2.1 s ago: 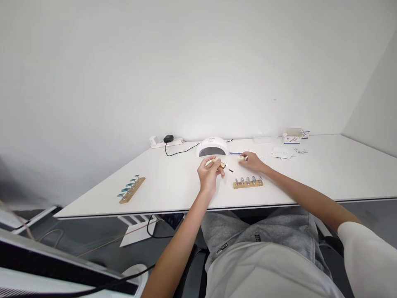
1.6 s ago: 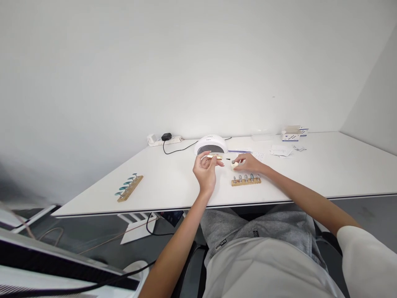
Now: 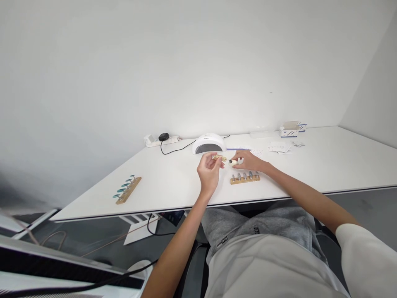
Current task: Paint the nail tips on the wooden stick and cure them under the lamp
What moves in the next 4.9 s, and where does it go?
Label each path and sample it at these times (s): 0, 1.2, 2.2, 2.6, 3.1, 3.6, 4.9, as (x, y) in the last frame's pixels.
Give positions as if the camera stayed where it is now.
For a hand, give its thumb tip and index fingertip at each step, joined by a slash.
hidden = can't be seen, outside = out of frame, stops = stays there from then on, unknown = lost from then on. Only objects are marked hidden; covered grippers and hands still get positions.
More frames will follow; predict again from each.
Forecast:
nail polish brush cap, cream and gold: (221, 158) (219, 162) (224, 164) (225, 165) (226, 165) (226, 165) (221, 162)
left hand: (222, 157)/(216, 155) (219, 158)/(219, 154) (228, 160)/(225, 155) (230, 162)/(227, 156) (230, 163)/(228, 157) (229, 163)/(228, 157) (222, 158)/(217, 155)
right hand: (233, 166)/(230, 164) (260, 170)/(254, 166) (254, 180)/(253, 177) stops

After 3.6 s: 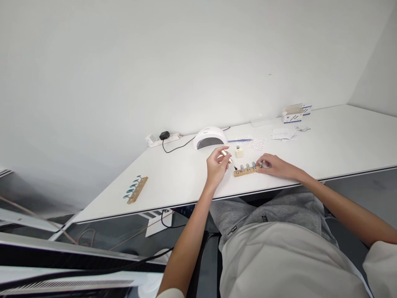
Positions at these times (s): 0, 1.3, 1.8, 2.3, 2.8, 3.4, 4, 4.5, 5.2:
left hand: (231, 154)/(229, 149) (223, 150)/(218, 147) (225, 151)/(220, 147) (226, 151)/(221, 148) stops
right hand: (257, 169)/(258, 168) (259, 170)/(259, 166) (266, 156)/(259, 160) (263, 167)/(259, 166) (257, 167)/(259, 167) (265, 158)/(271, 163) (274, 163)/(261, 163) (273, 169)/(257, 165) (264, 171)/(258, 166)

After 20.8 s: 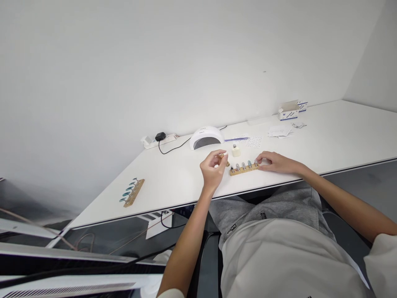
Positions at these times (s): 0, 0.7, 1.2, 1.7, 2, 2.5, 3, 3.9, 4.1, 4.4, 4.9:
nail polish brush cap, cream and gold: (225, 160) (225, 159) (224, 160) (226, 144) (228, 124) (228, 131) (229, 132) (234, 139) stops
left hand: (227, 156)/(225, 154) (226, 154)/(223, 153) (226, 154)/(224, 153) (228, 136)/(226, 135) (230, 119)/(230, 118) (230, 125)/(229, 124) (231, 127)/(231, 126) (238, 135)/(237, 132) (240, 140)/(238, 137) (239, 141)/(238, 135) (236, 155)/(234, 150)
right hand: (259, 167)/(256, 165) (259, 167)/(256, 165) (259, 167)/(256, 164) (259, 168)/(256, 164) (259, 167)/(255, 164) (259, 167)/(255, 164) (259, 167)/(256, 164) (260, 168)/(257, 164) (262, 162)/(257, 159) (245, 136)/(241, 134) (232, 137)/(229, 139)

